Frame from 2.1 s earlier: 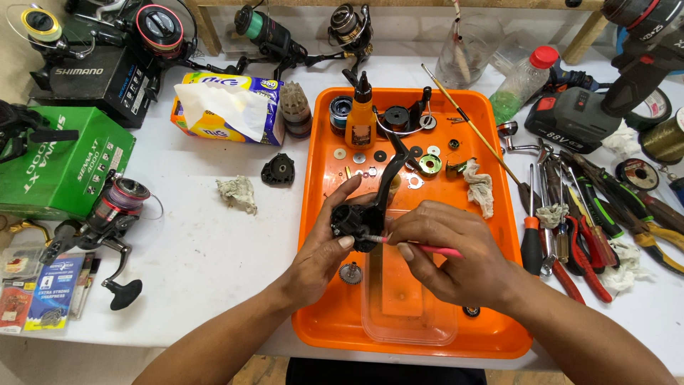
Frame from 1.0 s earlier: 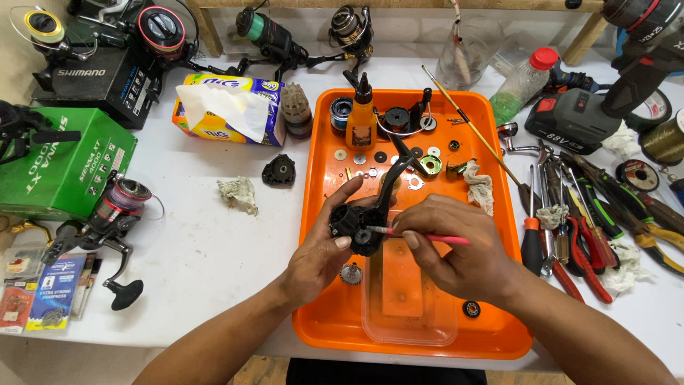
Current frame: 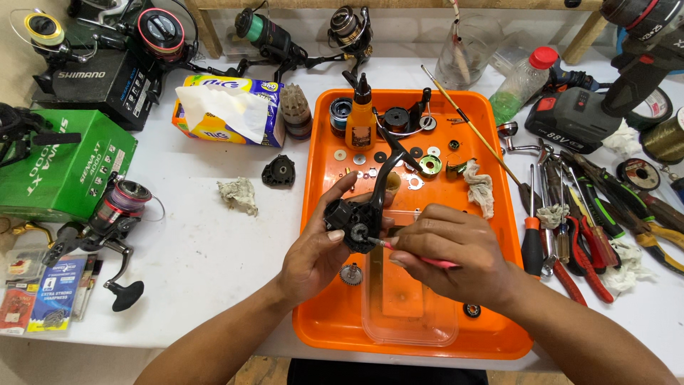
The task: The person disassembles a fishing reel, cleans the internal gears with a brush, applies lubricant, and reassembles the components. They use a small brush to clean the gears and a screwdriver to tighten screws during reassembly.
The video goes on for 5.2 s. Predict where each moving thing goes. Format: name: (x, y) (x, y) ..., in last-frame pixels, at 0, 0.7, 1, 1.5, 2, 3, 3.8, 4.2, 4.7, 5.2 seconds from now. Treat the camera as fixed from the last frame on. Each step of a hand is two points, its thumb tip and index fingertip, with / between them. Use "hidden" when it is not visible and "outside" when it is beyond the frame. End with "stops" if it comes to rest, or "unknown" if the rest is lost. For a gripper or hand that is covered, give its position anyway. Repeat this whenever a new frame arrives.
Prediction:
black fishing reel body: (357, 219) (348, 214) (327, 200) (319, 198) (310, 193) (252, 172) (265, 175) (265, 175) (271, 176) (271, 176)
small pink brush: (417, 255) (480, 223) (464, 175) (429, 190) (426, 195) stops
left hand: (338, 236)/(354, 177) (332, 228)/(345, 171) (312, 214)/(315, 158) (305, 212)/(309, 155) (291, 207)/(297, 149) (217, 173)/(238, 144) (228, 174)/(252, 148) (229, 175)/(252, 147) (236, 174)/(259, 149) (235, 174)/(258, 147)
right hand: (389, 251)/(390, 250) (465, 224)/(448, 215) (447, 170)/(441, 175) (406, 194)/(408, 175) (439, 243)/(433, 155) (346, 240)/(350, 232) (340, 220)/(340, 219) (341, 217)/(339, 218) (346, 214)/(341, 217) (320, 237)/(327, 240)

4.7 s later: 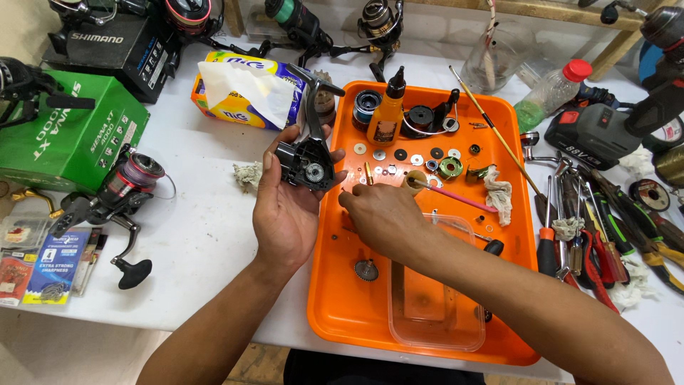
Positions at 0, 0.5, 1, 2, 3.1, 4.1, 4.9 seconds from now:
black fishing reel body: (307, 163) (307, 162) (308, 163) (325, 165) (318, 165) stops
left hand: (273, 156)/(297, 133) (273, 157)/(296, 131) (273, 157)/(297, 133) (291, 159)/(315, 136) (284, 159)/(308, 136) stops
right hand: (367, 209)/(362, 211) (338, 230)/(344, 232) (352, 231)/(359, 231) (518, 221)/(511, 215) (509, 203)/(505, 206) (510, 205)/(516, 202) (489, 210)/(495, 209)

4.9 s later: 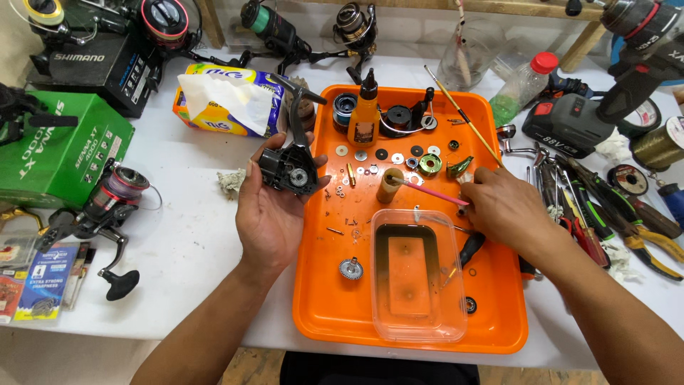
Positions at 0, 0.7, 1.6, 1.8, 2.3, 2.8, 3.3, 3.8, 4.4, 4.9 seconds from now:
black fishing reel body: (291, 169) (286, 169) (297, 171) (303, 175) (327, 192) (344, 212) (352, 219) (357, 220) stops
crumpled stained tissue: (466, 182) (470, 205) (468, 204) (469, 202) stops
left hand: (255, 164)/(283, 140) (251, 166)/(279, 140) (262, 169)/(291, 144) (267, 172)/(300, 145) (313, 203)/(325, 157) (349, 244)/(345, 168) (361, 250)/(353, 175) (364, 250)/(360, 180) (365, 242)/(367, 180) (364, 241)/(373, 197)
right hand: (469, 205)/(475, 203) (485, 203)/(488, 201) (477, 204)/(470, 202) (488, 197)/(482, 194) (511, 226)/(508, 218) (362, 229)/(360, 227) (368, 228)/(379, 225) (370, 227)/(387, 224) (375, 234)/(402, 220) (374, 235)/(400, 223)

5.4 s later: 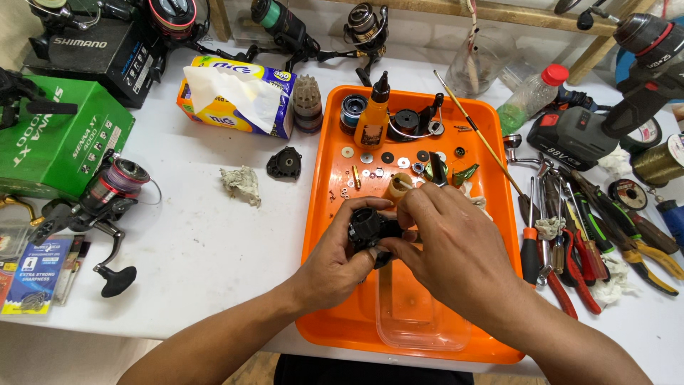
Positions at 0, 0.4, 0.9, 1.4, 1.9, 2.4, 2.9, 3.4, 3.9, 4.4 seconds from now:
black fishing reel body: (372, 230) (372, 228) (361, 216) (349, 205) (349, 206) (351, 206) (359, 214) stops
black and orange screwdriver: (473, 258) (473, 258) (473, 258) (473, 258) (473, 258) (476, 266) (526, 261) (444, 228) (549, 270) (586, 267)
left hand: (379, 246)/(387, 209) (377, 245)/(388, 207) (367, 226)/(370, 192) (358, 216)/(358, 177) (357, 216)/(356, 175) (356, 221)/(360, 177) (366, 225)/(370, 186) (363, 224)/(366, 184) (359, 225)/(365, 184) (364, 222)/(367, 180)
right hand: (383, 242)/(409, 222) (382, 238)/(403, 211) (542, 172)/(549, 190) (470, 217)/(478, 201) (499, 221)/(501, 202) (496, 274)/(484, 255) (529, 275)/(523, 244) (447, 241)/(448, 215) (554, 279)/(541, 257) (574, 274)/(569, 256)

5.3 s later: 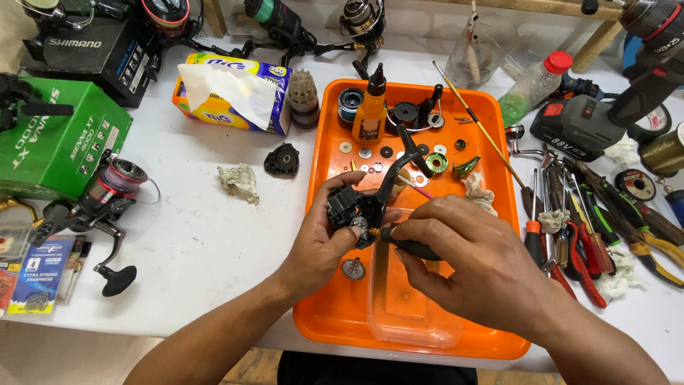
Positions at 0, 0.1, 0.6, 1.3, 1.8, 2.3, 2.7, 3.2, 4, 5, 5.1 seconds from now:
black fishing reel body: (356, 212) (356, 212) (357, 213) (354, 207) (352, 206) (352, 206) (351, 207) (353, 208) (345, 203) (335, 204) (335, 202)
black and orange screwdriver: (415, 246) (415, 246) (400, 247) (402, 236) (401, 234) (393, 230) (405, 232) (411, 230) (399, 238) (375, 228) (387, 237)
left hand: (360, 224)/(364, 179) (361, 225)/(365, 180) (363, 226)/(366, 183) (360, 232)/(359, 175) (358, 231)/(357, 176) (359, 232)/(356, 173) (360, 231)/(351, 172) (359, 233)/(351, 170) (353, 226)/(345, 172) (320, 223)/(342, 192) (323, 218)/(344, 188)
right hand: (400, 246)/(393, 232) (398, 245)/(394, 234) (388, 246)/(393, 229) (395, 250)/(408, 223) (395, 243)/(424, 238) (417, 238)/(399, 241) (397, 246)/(398, 212) (401, 242)/(440, 229) (395, 252)/(431, 239) (376, 223)/(373, 252) (364, 253)/(375, 217)

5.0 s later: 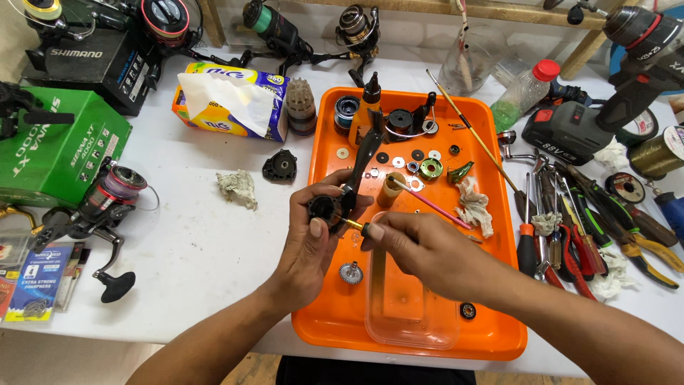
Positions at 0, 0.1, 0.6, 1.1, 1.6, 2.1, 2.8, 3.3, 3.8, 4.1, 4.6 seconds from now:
black fishing reel body: (332, 207) (332, 205) (332, 210) (335, 211) (326, 207) (325, 207) (336, 208) (339, 220) (336, 207) (340, 218) (342, 214)
black and orange screwdriver: (372, 231) (383, 240) (364, 230) (367, 229) (368, 229) (369, 230) (372, 228) hidden hidden hidden hidden
left hand: (318, 225)/(339, 196) (321, 220)/(341, 192) (319, 228)/(340, 198) (323, 230)/(341, 199) (316, 222)/(329, 194) (315, 224)/(329, 196) (325, 223)/(337, 196) (331, 238)/(346, 208) (324, 223)/(338, 198) (332, 239)/(345, 211) (333, 231)/(345, 201)
right hand: (372, 226)/(370, 255) (361, 256)/(372, 221) (360, 227)/(359, 248) (356, 231)/(356, 221) (366, 232)/(360, 223) (347, 242)/(353, 218) (360, 234)/(357, 214) (349, 227)/(360, 240) (375, 221)/(369, 222) (350, 224)/(369, 239) (357, 229)/(378, 232)

